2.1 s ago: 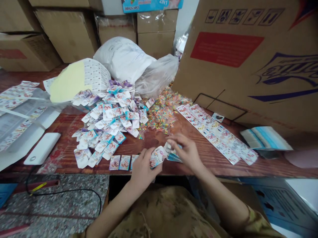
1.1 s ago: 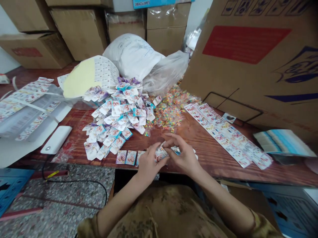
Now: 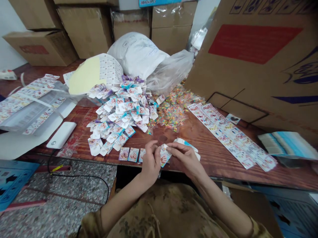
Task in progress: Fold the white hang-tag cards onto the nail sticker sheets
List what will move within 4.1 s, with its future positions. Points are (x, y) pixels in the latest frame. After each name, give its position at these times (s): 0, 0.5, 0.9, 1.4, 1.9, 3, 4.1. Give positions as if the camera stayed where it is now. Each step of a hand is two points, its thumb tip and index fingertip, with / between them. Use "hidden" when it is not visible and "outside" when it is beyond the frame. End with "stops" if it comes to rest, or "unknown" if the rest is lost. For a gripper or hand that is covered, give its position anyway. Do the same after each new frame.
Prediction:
small blue and white nail sticker box: (164, 155) (168, 163) (159, 163) (157, 162) (157, 160) (155, 152) (155, 154)
left hand: (157, 149)/(157, 143) (162, 155)/(162, 150) (152, 157)/(153, 153) (153, 157)/(155, 151) (152, 156)/(155, 148) (153, 149)/(155, 146) (144, 139)/(147, 129)
right hand: (167, 149)/(165, 146) (170, 167)/(167, 159) (157, 175)/(155, 152) (157, 171)/(154, 151) (164, 155)/(161, 156) (165, 162)/(163, 151) (148, 136)/(149, 137)

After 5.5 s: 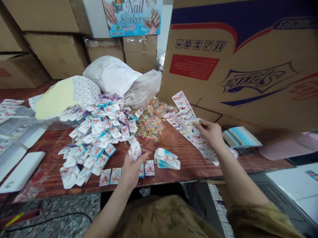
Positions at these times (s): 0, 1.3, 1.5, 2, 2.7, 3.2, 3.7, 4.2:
small purple and white nail sticker box: (135, 150) (138, 158) (135, 156) (136, 159) (146, 166) (144, 165) (139, 162) (140, 161)
nail sticker strip: (191, 119) (149, 165) (144, 173) (148, 167) (149, 159) hidden hidden hidden
left hand: (150, 153)/(144, 149) (150, 160)/(144, 153) (148, 159)/(140, 152) (148, 162)/(140, 156) (147, 170)/(147, 157) (146, 168)/(143, 157) (143, 164)/(137, 156) (145, 163)/(138, 156)
right hand: (192, 123)/(193, 128) (156, 154)/(151, 152) (149, 166)/(145, 152) (150, 163)/(146, 156) (152, 161)/(149, 161) (153, 143)/(153, 145) (157, 142)/(156, 140) (156, 143)/(156, 141)

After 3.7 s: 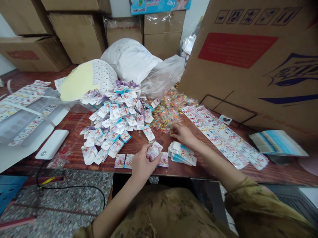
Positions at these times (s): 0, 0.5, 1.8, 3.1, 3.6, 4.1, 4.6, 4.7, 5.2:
small purple and white nail sticker box: (154, 151) (156, 151) (158, 159) (162, 164) (159, 159) (156, 163) (156, 167) (154, 171) (140, 162)
small clear packet of colorful candy: (173, 130) (175, 133) (161, 151) hidden hidden hidden hidden hidden hidden
left hand: (159, 153)/(152, 146) (160, 153)/(153, 145) (166, 160)/(160, 149) (159, 157)/(160, 154) (154, 152)/(157, 152) (151, 155)/(151, 150) (151, 158)/(151, 153) (150, 161)/(151, 156) (138, 158)/(138, 155)
right hand: (172, 134)/(171, 132) (173, 135)/(173, 133) (165, 153)/(164, 137) (163, 158)/(168, 151) (164, 152)/(166, 144) (161, 160)/(156, 158) (161, 163)/(156, 162) (160, 172)/(154, 168) (151, 150)/(151, 143)

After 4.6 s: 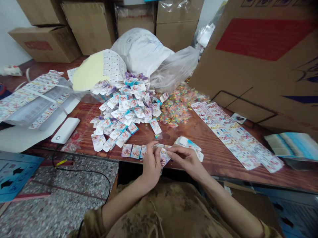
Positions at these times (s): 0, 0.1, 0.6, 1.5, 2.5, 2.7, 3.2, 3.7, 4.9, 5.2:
small purple and white nail sticker box: (163, 157) (161, 161) (146, 152) hidden (146, 149) stops
small blue and white nail sticker box: (156, 126) (156, 126) (156, 126) (149, 136) (164, 139) (167, 138) (191, 123) (186, 128) (181, 135) (177, 132)
nail sticker strip: hidden hidden hidden (237, 130) (239, 125) (242, 124) (286, 143) (248, 138) (225, 141) (219, 144)
left hand: (157, 149)/(158, 144) (156, 152)/(157, 147) (144, 148)/(144, 145) (156, 138)/(152, 134) (183, 144)/(174, 138) (188, 143)/(177, 137) (227, 126)/(208, 122) (215, 134)/(204, 130) (202, 143)/(193, 138) (199, 138)/(188, 136)
right hand: (168, 154)/(163, 153) (166, 162)/(160, 158) (158, 142)/(158, 135) (192, 120)/(192, 120) (221, 120)/(224, 125) (233, 116)/(233, 123) (241, 124)/(233, 118) (221, 124)/(211, 126) (209, 135)/(197, 133) (197, 147)/(191, 137)

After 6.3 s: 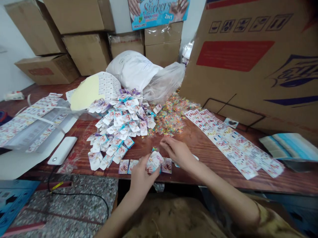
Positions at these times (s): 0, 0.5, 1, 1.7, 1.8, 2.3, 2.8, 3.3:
small blue and white nail sticker box: (154, 162) (148, 155) (155, 156) (161, 156) (162, 156) (162, 157) (162, 161) (162, 165)
left hand: (157, 166)/(154, 154) (150, 158)/(147, 149) (159, 159)/(156, 148) (166, 159)/(161, 148) (168, 160)/(162, 148) (159, 152)/(161, 151) (154, 154)/(153, 147) (156, 155)/(155, 148)
right hand: (161, 146)/(160, 147) (156, 140)/(157, 142) (160, 151)/(151, 147) (163, 151)/(158, 139) (163, 151)/(160, 138) (163, 151)/(161, 145) (163, 155)/(161, 153) (165, 161)/(160, 159)

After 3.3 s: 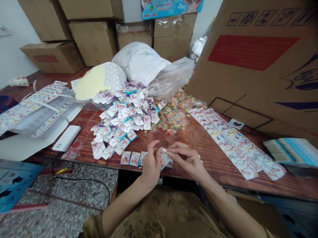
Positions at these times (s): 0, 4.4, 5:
small blue and white nail sticker box: (164, 158) (134, 160) (134, 160)
left hand: (158, 149)/(158, 142) outside (184, 186)/(184, 169)
right hand: (168, 154)/(163, 152) (216, 233)/(199, 216) (198, 163)/(192, 161)

